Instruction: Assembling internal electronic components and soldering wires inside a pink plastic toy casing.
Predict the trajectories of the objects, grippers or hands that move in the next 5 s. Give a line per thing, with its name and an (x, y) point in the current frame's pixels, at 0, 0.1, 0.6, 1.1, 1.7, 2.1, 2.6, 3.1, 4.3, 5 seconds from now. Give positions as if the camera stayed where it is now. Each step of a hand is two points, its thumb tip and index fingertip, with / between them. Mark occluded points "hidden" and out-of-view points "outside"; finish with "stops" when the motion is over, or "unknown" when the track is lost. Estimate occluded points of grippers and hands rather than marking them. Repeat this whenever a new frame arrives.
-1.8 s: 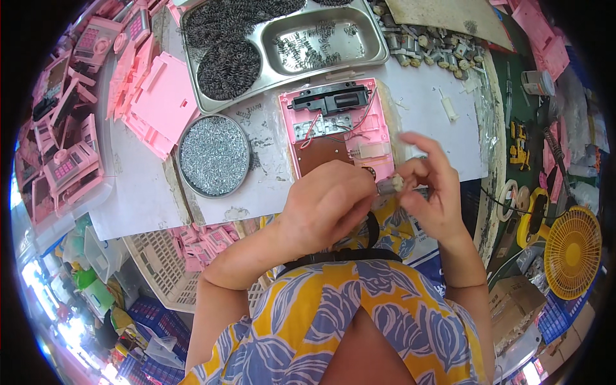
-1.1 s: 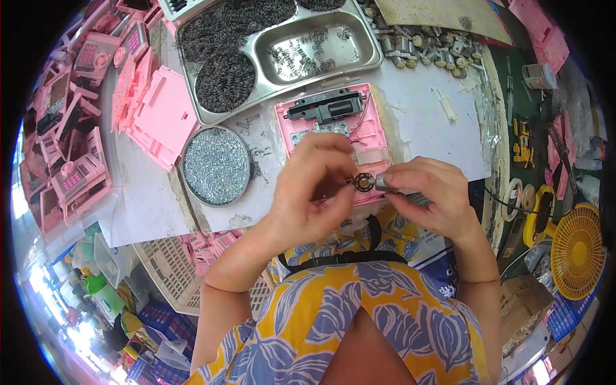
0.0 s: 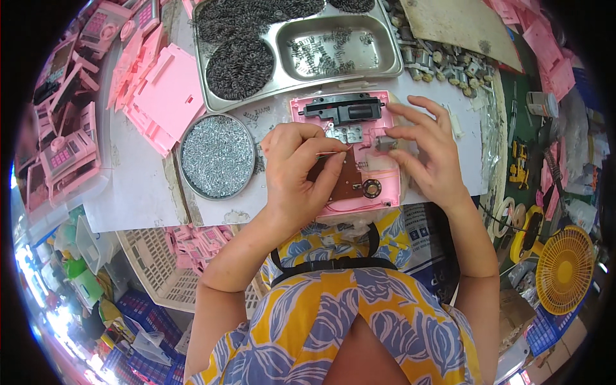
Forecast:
black soldering iron: hidden hidden hidden hidden hidden hidden hidden (554, 176) (446, 186) (452, 186)
left hand: (337, 157)/(339, 149) (338, 156)/(339, 149) (346, 132)/(345, 125) (355, 152)/(358, 135) (355, 151)/(357, 144) (307, 151)/(305, 132) (369, 155)/(372, 151) (370, 154)/(368, 147) (371, 143)/(371, 137) (371, 143)/(372, 134)
right hand: (394, 154)/(393, 134) (392, 150)/(391, 130) (395, 143)/(394, 127) (372, 146)/(377, 139) (377, 149)/(378, 142) (379, 146)/(378, 136) (396, 167)/(395, 160) (558, 185)/(556, 187) (441, 189)/(448, 176) (446, 191)/(456, 179)

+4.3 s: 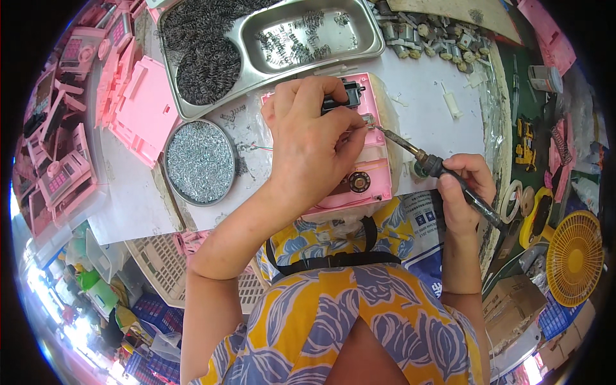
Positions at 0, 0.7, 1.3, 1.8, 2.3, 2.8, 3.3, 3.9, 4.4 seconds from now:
black soldering iron: (445, 174) (451, 174) (458, 171) (445, 169) (437, 167) (448, 166) (457, 164) (414, 124) (377, 91)
left hand: (356, 132)/(355, 125) (356, 132)/(355, 122) (356, 133)/(354, 125) (361, 128)/(356, 121) (363, 126)/(359, 120) (365, 125)/(360, 119) (335, 144)/(324, 124) (331, 134)/(327, 128) (334, 133)/(331, 127)
right hand: (438, 177)/(446, 162) (445, 179)/(455, 165) (454, 179)/(467, 163) (438, 176)/(450, 160) (428, 173)/(440, 156) (441, 173)/(453, 157) (452, 172)/(465, 157) (393, 144)/(402, 95) (347, 124)/(352, 63)

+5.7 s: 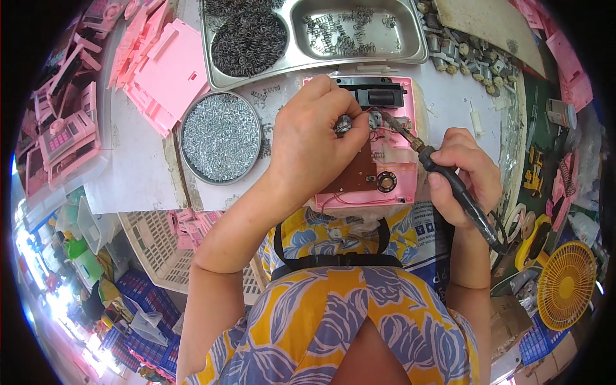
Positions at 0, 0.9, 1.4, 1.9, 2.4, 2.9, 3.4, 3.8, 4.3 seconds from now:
black soldering iron: (443, 170) (440, 168) (439, 165) (464, 179) (484, 179) (481, 168) (487, 173) (473, 163) (466, 227)
thin red and white wires: (369, 113) (368, 113) (367, 111) (372, 120) (349, 115) stops
left hand: (360, 121)/(350, 119) (360, 119)/(349, 118) (359, 119)/(351, 118) (358, 118)/(350, 116) (382, 165)/(379, 147) (396, 168)/(392, 159) (388, 171)/(389, 164) (382, 168)/(386, 162) (378, 168)/(386, 162)
right hand: (430, 173)/(437, 155) (428, 172)/(432, 152) (426, 166)/(430, 145) (456, 186)/(465, 167) (477, 188)/(486, 168) (466, 183)/(484, 154) (470, 182)/(488, 156) (455, 179)/(472, 148) (459, 230)/(467, 211)

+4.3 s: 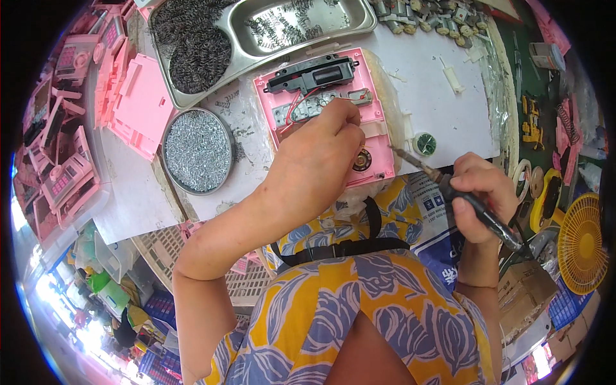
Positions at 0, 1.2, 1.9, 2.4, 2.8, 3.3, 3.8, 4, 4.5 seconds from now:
black soldering iron: (458, 194) (459, 190) (444, 194) (453, 193) (567, 203) (569, 142) hidden hidden hidden
left hand: (352, 148)/(358, 140) (352, 155)/(366, 146) (351, 162)/(364, 147) (350, 163)/(362, 147) (343, 161)/(351, 143) (354, 152)/(365, 138) (342, 144)/(359, 132) (357, 114)/(368, 96) (328, 129)/(345, 114)
right hand: (452, 198)/(456, 176) (452, 196)/(456, 175) (433, 200)/(435, 182) (447, 199)/(450, 179) (570, 201)/(571, 192) (577, 149)/(574, 145) (371, 171)/(372, 145) (391, 144)/(392, 127) (367, 100)/(385, 96)

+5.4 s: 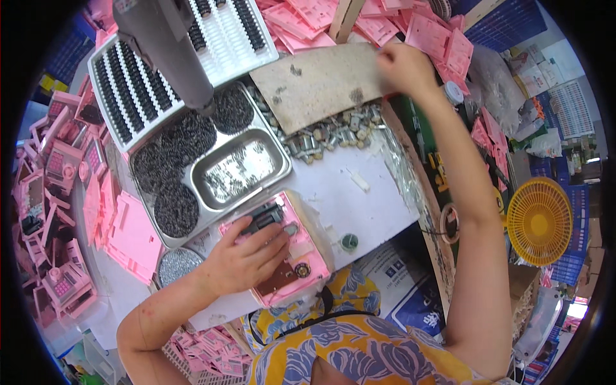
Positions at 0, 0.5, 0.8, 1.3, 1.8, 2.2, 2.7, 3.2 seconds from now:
pink back cover with slot: (454, 56) (446, 36) (428, 24) (389, 221) (222, 244) (270, 255) (267, 256) (251, 265)
left hand: (268, 264)/(279, 247) (268, 286)/(276, 252) (274, 277)/(277, 240) (271, 277)/(269, 239) (225, 266)/(202, 228) (278, 280)/(224, 243) (260, 282)/(235, 255) (192, 279)/(187, 276)
right hand: (378, 67)/(378, 63) (420, 41)/(421, 37) (438, 22)/(450, 23) (438, 176)/(415, 136) (302, 244)/(298, 185) (320, 254)/(316, 213) (310, 266)/(290, 236) (291, 122)/(288, 83)

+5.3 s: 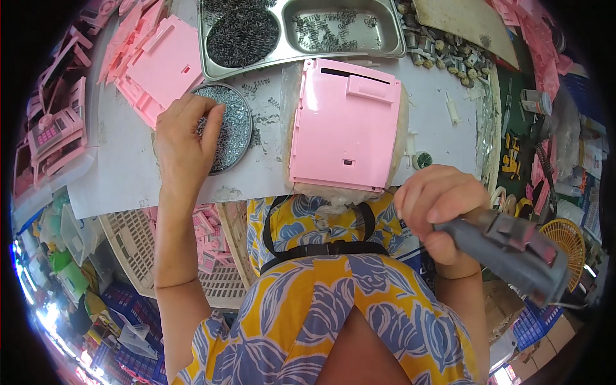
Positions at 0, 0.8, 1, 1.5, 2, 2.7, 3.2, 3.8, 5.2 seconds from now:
gray electric screwdriver: (496, 248) (529, 240) (536, 209) (520, 164) (552, 183) (516, 47) (513, 115) outside (384, 46)
left hand: (220, 108)/(214, 113) (373, 199)/(378, 190) (373, 169)/(363, 165) (371, 165)/(365, 159) (365, 146)/(368, 128) (211, 118)/(202, 125) (324, 151)/(321, 142) (299, 138)/(294, 131) (310, 180)/(316, 166)
right hand: (417, 246)/(434, 219) (486, 288)/(494, 232) (493, 215)/(501, 171) (470, 165)/(475, 134) (523, 186)/(526, 134) (464, 42)/(456, 26) (478, 226)/(460, 89) (383, 2)/outside (277, 86)/(300, 62)

